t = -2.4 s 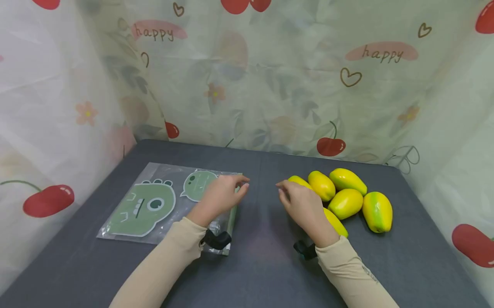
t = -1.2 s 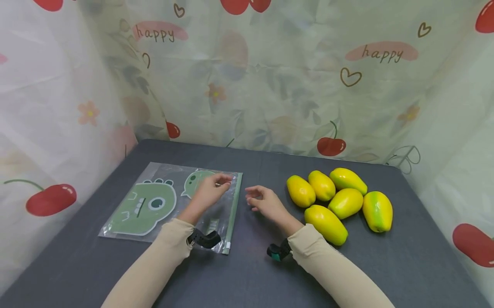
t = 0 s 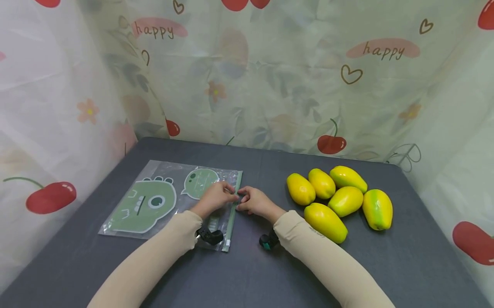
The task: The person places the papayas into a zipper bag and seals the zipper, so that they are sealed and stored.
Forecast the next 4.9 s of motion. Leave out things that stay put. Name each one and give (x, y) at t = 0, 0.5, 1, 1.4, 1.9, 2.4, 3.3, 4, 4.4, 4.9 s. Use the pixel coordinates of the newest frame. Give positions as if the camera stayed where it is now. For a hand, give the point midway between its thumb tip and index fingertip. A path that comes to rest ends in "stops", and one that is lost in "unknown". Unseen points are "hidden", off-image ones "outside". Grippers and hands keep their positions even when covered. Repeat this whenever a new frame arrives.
clear zipper bag with green monster print: (177, 202) (177, 202) (177, 201) (177, 200) (175, 197) (175, 192) stops
left hand: (236, 194) (236, 193) (233, 191) (229, 186) (223, 176) (217, 165) (219, 164) (226, 168) stops
right hand: (237, 199) (237, 198) (236, 198) (235, 198) (235, 198) (235, 197) (235, 196) (236, 193) (250, 183) (291, 173)

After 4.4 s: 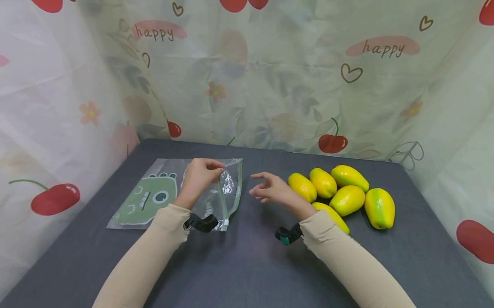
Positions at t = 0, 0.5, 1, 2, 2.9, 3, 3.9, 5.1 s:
yellow papaya: (331, 219) (331, 219) (331, 219) (325, 223) (323, 225) (323, 226) (324, 225) (277, 194)
right hand: (251, 183) (291, 172) (314, 179) (318, 203) (314, 211) (314, 212) (314, 213) (272, 190)

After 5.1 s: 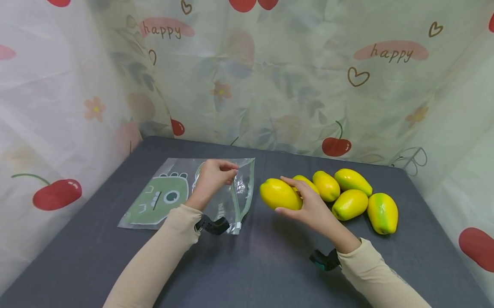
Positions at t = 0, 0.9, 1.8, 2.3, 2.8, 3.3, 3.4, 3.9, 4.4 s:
yellow papaya: (282, 196) (257, 203) (252, 206) (250, 206) (246, 206) (240, 206) (238, 206) (234, 207) (231, 206)
right hand: (277, 192) (254, 198) (252, 201) (252, 201) (251, 201) (253, 201) (252, 200) (250, 204) (252, 206)

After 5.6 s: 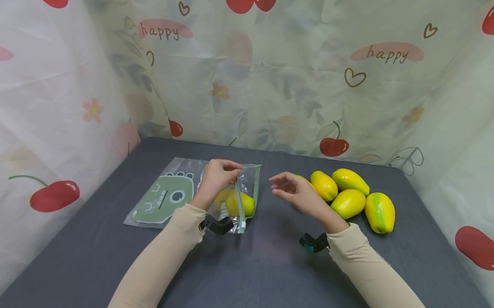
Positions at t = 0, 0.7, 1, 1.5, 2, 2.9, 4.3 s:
yellow papaya: (303, 191) (303, 191) (303, 191) (301, 191) (294, 193) (290, 194) (283, 190)
right hand: (270, 187) (309, 168) (308, 174) (300, 181) (292, 186) (289, 189) (283, 187)

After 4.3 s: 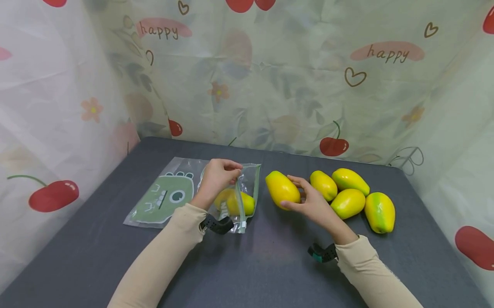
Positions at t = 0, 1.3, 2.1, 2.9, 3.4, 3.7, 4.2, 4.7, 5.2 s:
yellow papaya: (283, 190) (263, 204) (248, 203) (237, 202) stops
right hand: (283, 187) (263, 201) (255, 200) (246, 204) (246, 205) (250, 203) (275, 185) (316, 165) (359, 168)

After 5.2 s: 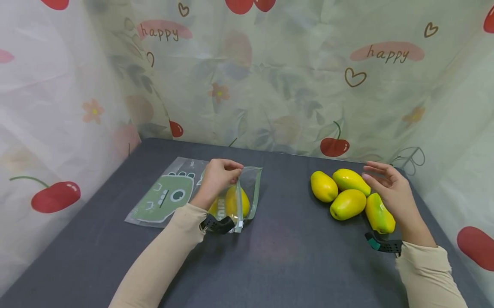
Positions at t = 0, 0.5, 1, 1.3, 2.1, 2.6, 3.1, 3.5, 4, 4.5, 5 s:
yellow papaya with green stripe: (380, 214) (380, 214) (380, 214) (380, 213) (379, 213) (380, 214) (388, 209) (384, 200) (359, 191) (332, 193) (306, 199)
right hand: (359, 168) (384, 182) (385, 201) (381, 203) (381, 205) (382, 205) (391, 201) (387, 194) (363, 186) (335, 188) (308, 194)

